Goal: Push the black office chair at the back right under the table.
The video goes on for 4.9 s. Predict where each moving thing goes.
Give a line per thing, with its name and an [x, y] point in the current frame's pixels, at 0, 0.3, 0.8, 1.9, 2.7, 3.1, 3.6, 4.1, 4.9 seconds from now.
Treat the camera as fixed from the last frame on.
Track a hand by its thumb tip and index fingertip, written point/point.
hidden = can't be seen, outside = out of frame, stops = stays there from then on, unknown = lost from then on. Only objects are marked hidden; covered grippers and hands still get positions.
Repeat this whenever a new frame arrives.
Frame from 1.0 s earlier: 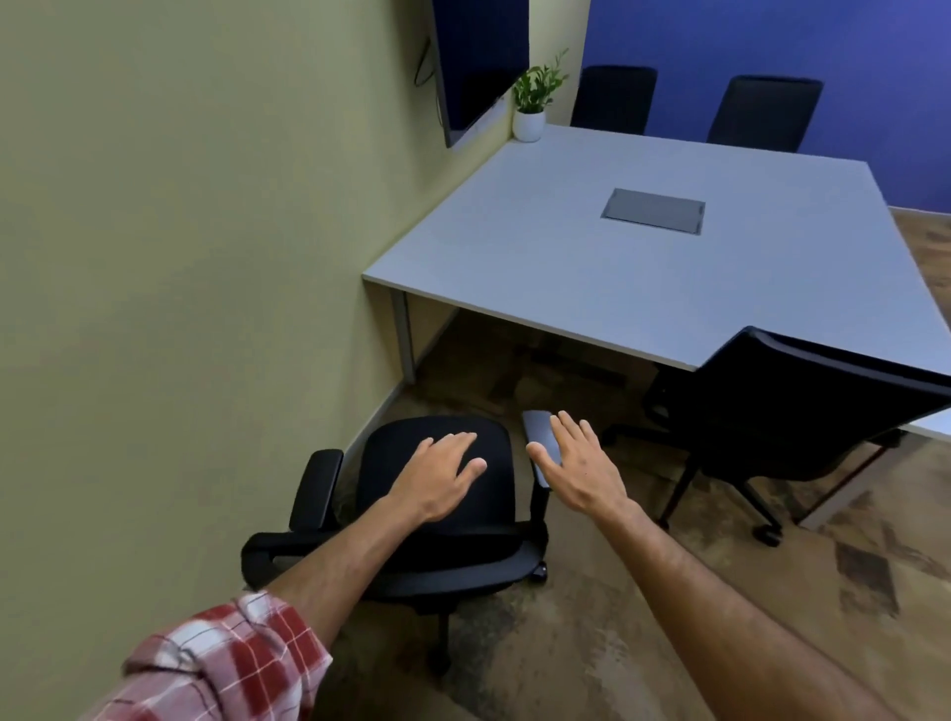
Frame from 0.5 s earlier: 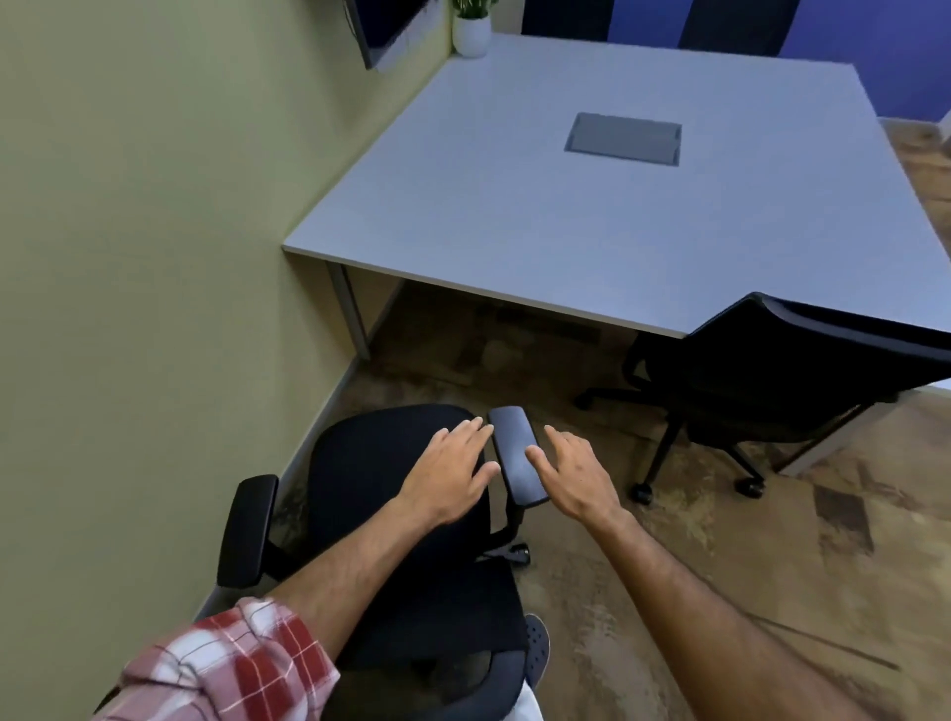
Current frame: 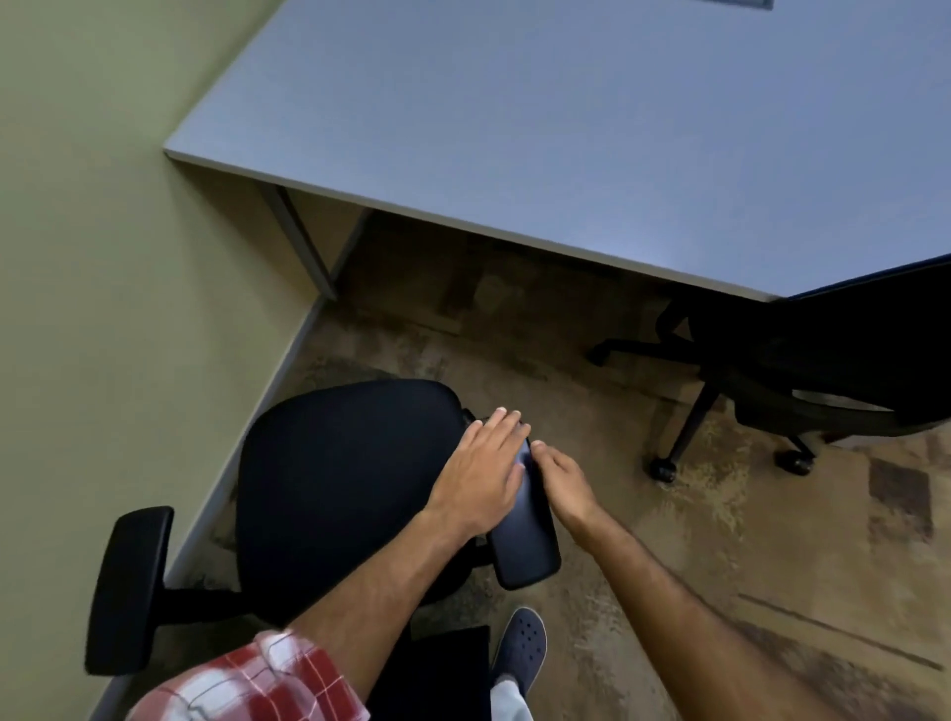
black office chair with armrests: [349, 557] [349, 557] [349, 557] [349, 557] [360, 551] [371, 526] [410, 451] [433, 375] [450, 309]
left hand: [521, 460]/[524, 420] [524, 463]/[527, 421] [512, 477]/[513, 441] outside outside outside [24, 654]/[105, 569] [163, 371]/[208, 345] [255, 125]/[280, 133]
right hand: [534, 448]/[514, 453] [527, 439]/[496, 458] [516, 454]/[495, 487] outside outside outside outside/[376, 646] [341, 409]/[431, 381] [379, 114]/[450, 163]

